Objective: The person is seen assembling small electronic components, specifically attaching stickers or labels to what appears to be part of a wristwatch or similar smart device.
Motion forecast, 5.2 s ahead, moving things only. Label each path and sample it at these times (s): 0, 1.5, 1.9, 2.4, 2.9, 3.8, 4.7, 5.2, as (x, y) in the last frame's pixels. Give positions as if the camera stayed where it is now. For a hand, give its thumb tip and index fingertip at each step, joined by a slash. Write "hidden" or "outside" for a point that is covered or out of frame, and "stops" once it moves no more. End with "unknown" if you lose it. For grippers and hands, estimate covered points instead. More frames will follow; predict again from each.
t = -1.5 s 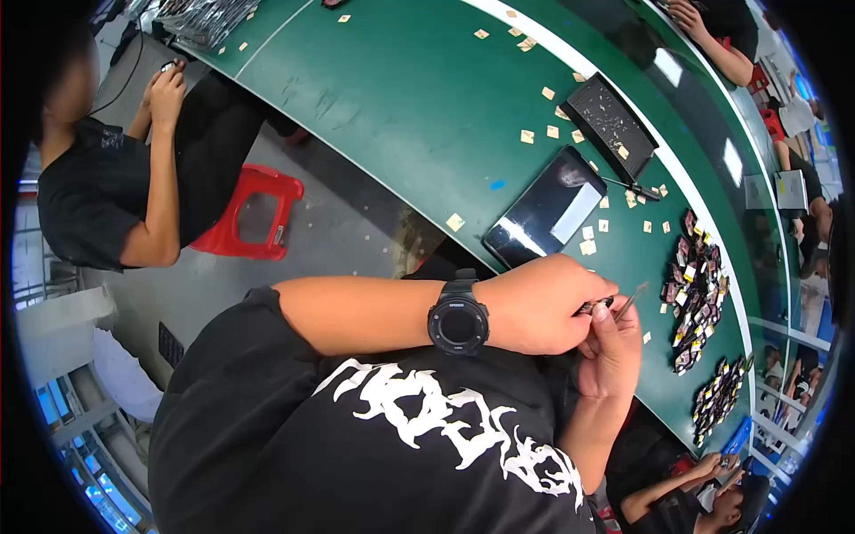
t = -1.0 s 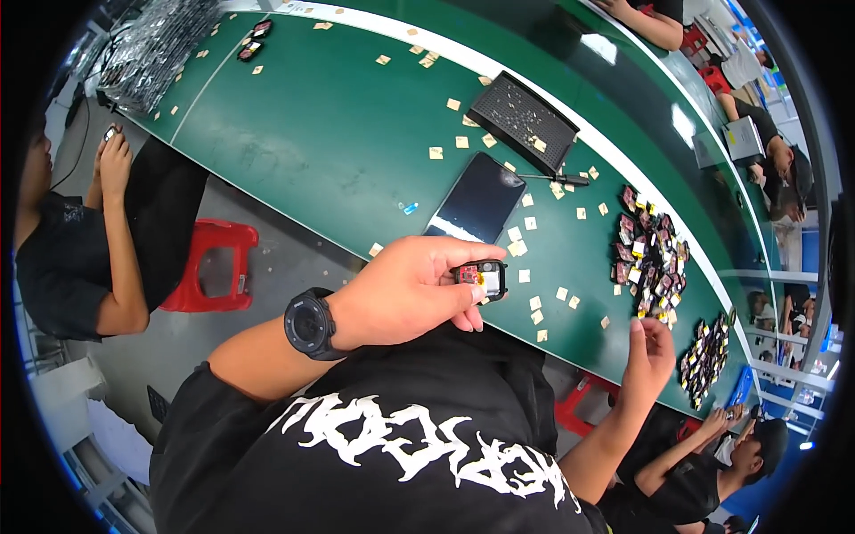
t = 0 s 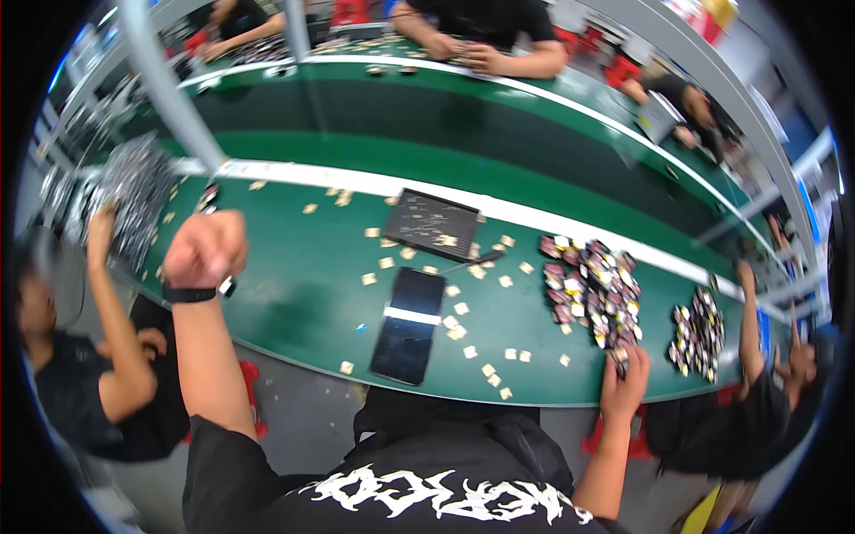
black smartwatch case with circuit board: (620, 359) hidden hidden hidden hidden (467, 370) stops
metal tweezers: hidden hidden hidden hidden hidden (502, 378) (509, 390) (502, 409)
left hand: (179, 256)/(214, 274) (219, 496)/(264, 470) (179, 501)/(233, 492) (189, 489)/(249, 511) (460, 419)/(491, 405) (461, 381)/(479, 354) (454, 372)/(469, 351) (454, 378)/(453, 362)
right hand: (613, 361)/(625, 345) (630, 370)/(644, 370) (508, 374)/(536, 362) (206, 449)/(214, 481) (569, 398)/(579, 392) (506, 403)/(507, 388) (494, 405)/(513, 383) (476, 391)/(483, 378)

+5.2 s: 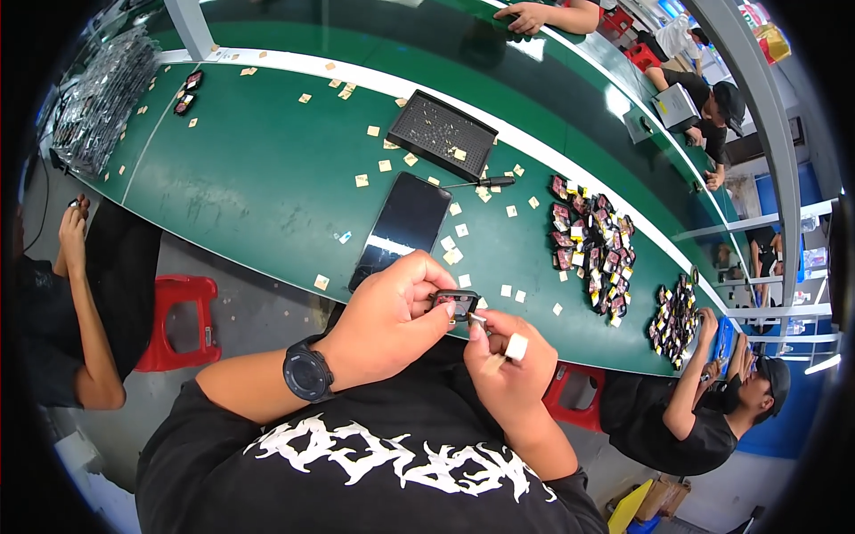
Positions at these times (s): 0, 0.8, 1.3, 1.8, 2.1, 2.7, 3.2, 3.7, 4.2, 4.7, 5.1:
black smartwatch case with circuit board: (457, 306) (459, 318) (440, 313) (461, 295) (452, 287) (439, 280) (274, 212) (319, 201) (390, 260) (230, 178) (189, 161)
metal tweezers: (497, 352) (512, 329) (477, 316) (492, 305) (470, 355) (438, 345) hidden hidden hidden hidden (540, 266)
left hand: (449, 309)/(450, 291) (445, 331)/(453, 311) (424, 327)/(422, 303) (443, 312)/(439, 284) (443, 306)/(435, 274) (429, 304)/(415, 276) (269, 222)/(257, 200) (301, 226)/(309, 174) (363, 298)/(416, 232) (222, 184)/(225, 159) (179, 163)/(174, 144)
right hand: (468, 328)/(481, 314) (474, 322)/(485, 318) (442, 319)/(447, 313) (458, 316)/(471, 303) (463, 326)/(476, 304) (445, 325)/(449, 285) unknown

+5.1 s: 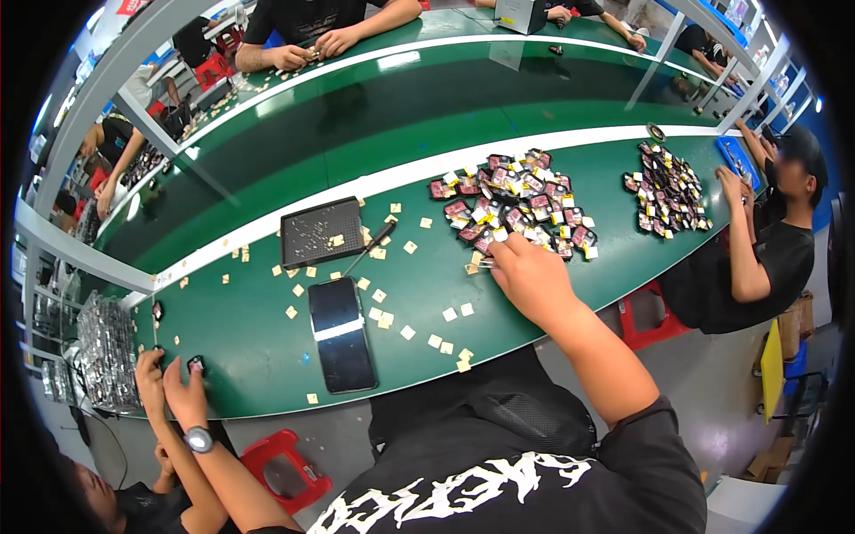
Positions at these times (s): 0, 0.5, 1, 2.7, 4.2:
black smartwatch case with circuit board: (486, 244) (440, 344) (395, 362) (395, 389) (399, 412)
metal tweezers: (482, 264) (434, 395) (449, 369) hidden (455, 379)
left hand: (192, 369)/(180, 358) (378, 368)/(420, 353) (410, 370)/(407, 346) (403, 390)/(415, 379) (406, 417)/(427, 405)
right hand: (503, 270)/(501, 255) (465, 374)/(461, 364) (467, 385)/(468, 367) (425, 420)/(428, 392) (413, 404)/(418, 396)

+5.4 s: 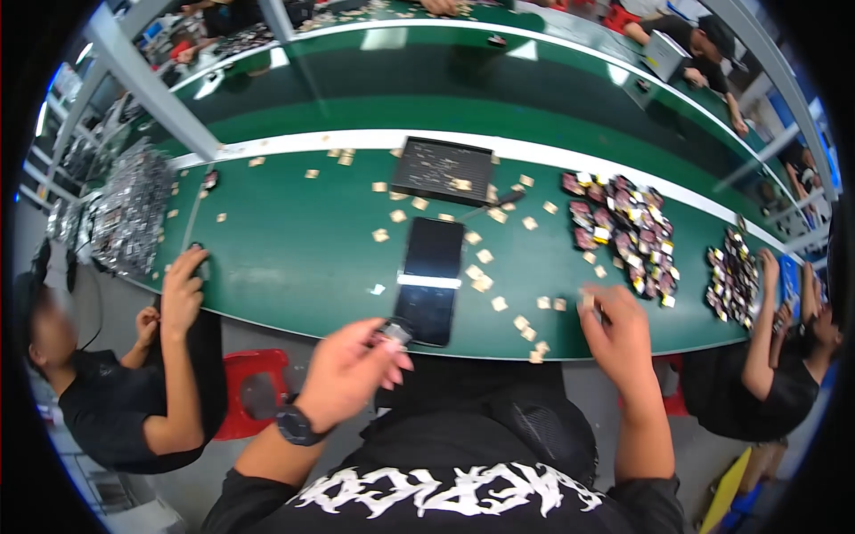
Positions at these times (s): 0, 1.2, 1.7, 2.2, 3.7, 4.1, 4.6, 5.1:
black smartwatch case with circuit board: (391, 335) (259, 253) (242, 255) stops
black smartwatch case with circuit board: hidden (557, 318) (502, 341) (486, 344) (467, 347) (480, 353) (481, 351) (488, 361)
metal tweezers: hidden (585, 342) (517, 412) (531, 363) (534, 358) (541, 352) (544, 361) (548, 347)
left hand: (391, 344)/(402, 332) (253, 245)/(251, 254) (487, 352)/(510, 331) (487, 353)/(502, 333) (485, 350)/(503, 324) (490, 362)/(506, 337) (489, 362)/(506, 339) (491, 376)/(518, 341)
right hand: (585, 322)/(583, 297) (579, 337)/(576, 318) (530, 376)/(520, 362) (534, 372)/(534, 358) (531, 364)/(543, 335) (512, 361)/(515, 345) (512, 364)/(511, 357) (513, 357)/(524, 346)

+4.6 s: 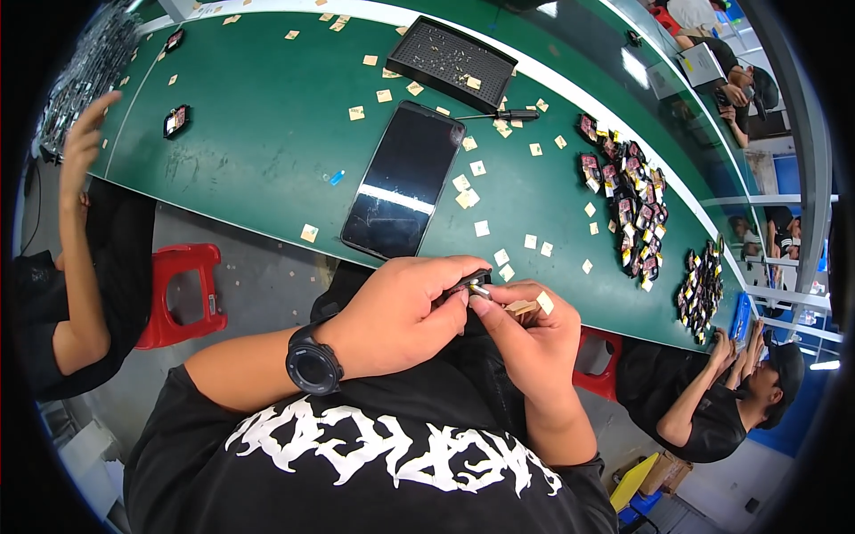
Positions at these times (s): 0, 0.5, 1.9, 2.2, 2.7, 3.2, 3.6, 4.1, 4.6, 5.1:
black smartwatch case with circuit board: (469, 284) (475, 300) (441, 297) (441, 300) (239, 168) (189, 118) stops
black smartwatch case with circuit board: hidden hidden (592, 168) (592, 168) (592, 168) (584, 182) (453, 265) (430, 258) (430, 255) (447, 270)
metal tweezers: (521, 310) (528, 294) (473, 356) (476, 352) (472, 354) (468, 356) (464, 357) (508, 276) (472, 285) (483, 285)
left hand: (456, 297)/(479, 272) (457, 315)/(497, 278) (413, 315)/(461, 266) (414, 318)/(467, 265) (239, 163)/(245, 152) (173, 122)/(160, 107) (431, 269)/(454, 221) (414, 274)/(436, 242) (412, 271)/(430, 240) (427, 276)/(449, 250)
right hand: (482, 305)/(482, 296) (485, 296)/(499, 286) (465, 332)/(458, 294) (459, 333)/(452, 293) (575, 230)/(586, 208) (577, 214)/(582, 205) (488, 317)/(466, 296) (504, 280)/(511, 284) (475, 299)/(490, 289) (466, 301)/(479, 295)

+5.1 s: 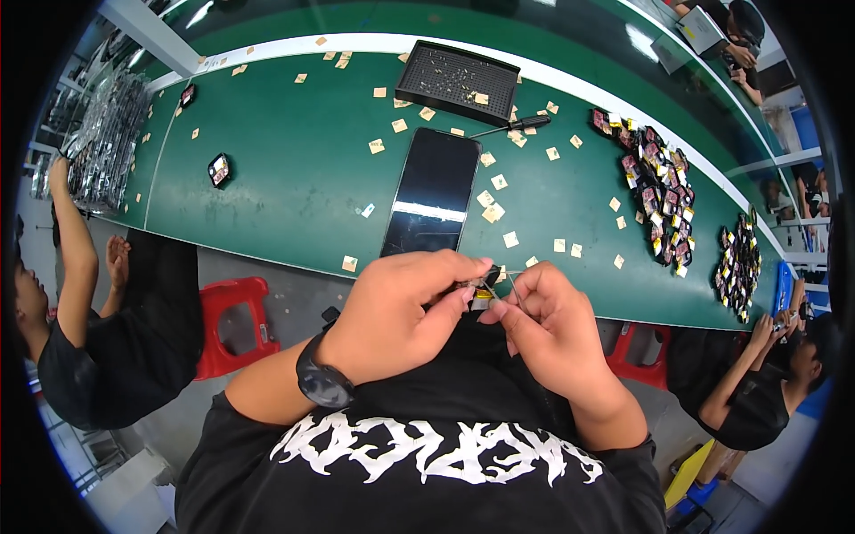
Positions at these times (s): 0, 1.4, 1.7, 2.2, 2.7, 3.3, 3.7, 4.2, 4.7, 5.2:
black smartwatch case with circuit board: (477, 284) (479, 287) (482, 291) (490, 291) (494, 294) (486, 299) (475, 311) (452, 345) (442, 364) (436, 372)
metal tweezers: (516, 294) (518, 323) (543, 307) (557, 310) (551, 311) (543, 292) (532, 303) (522, 328) (511, 352) (478, 364)
left hand: (460, 292)/(479, 265) (469, 306)/(474, 278) (476, 307)/(480, 282) (493, 301)/(488, 284) (498, 308)/(489, 295) (477, 323)/(480, 297) (461, 325)/(476, 293) (435, 359)/(462, 306) (429, 385)/(459, 321) (430, 379)/(449, 355)
right hand: (501, 310)/(513, 303) (505, 311)/(510, 295) (509, 310)/(511, 302) (515, 314)/(521, 310) (513, 310)/(516, 302) (496, 302)/(494, 294) (486, 314)/(492, 317) (470, 343)/(478, 335) (462, 369)/(474, 354) (448, 383)/(468, 374)

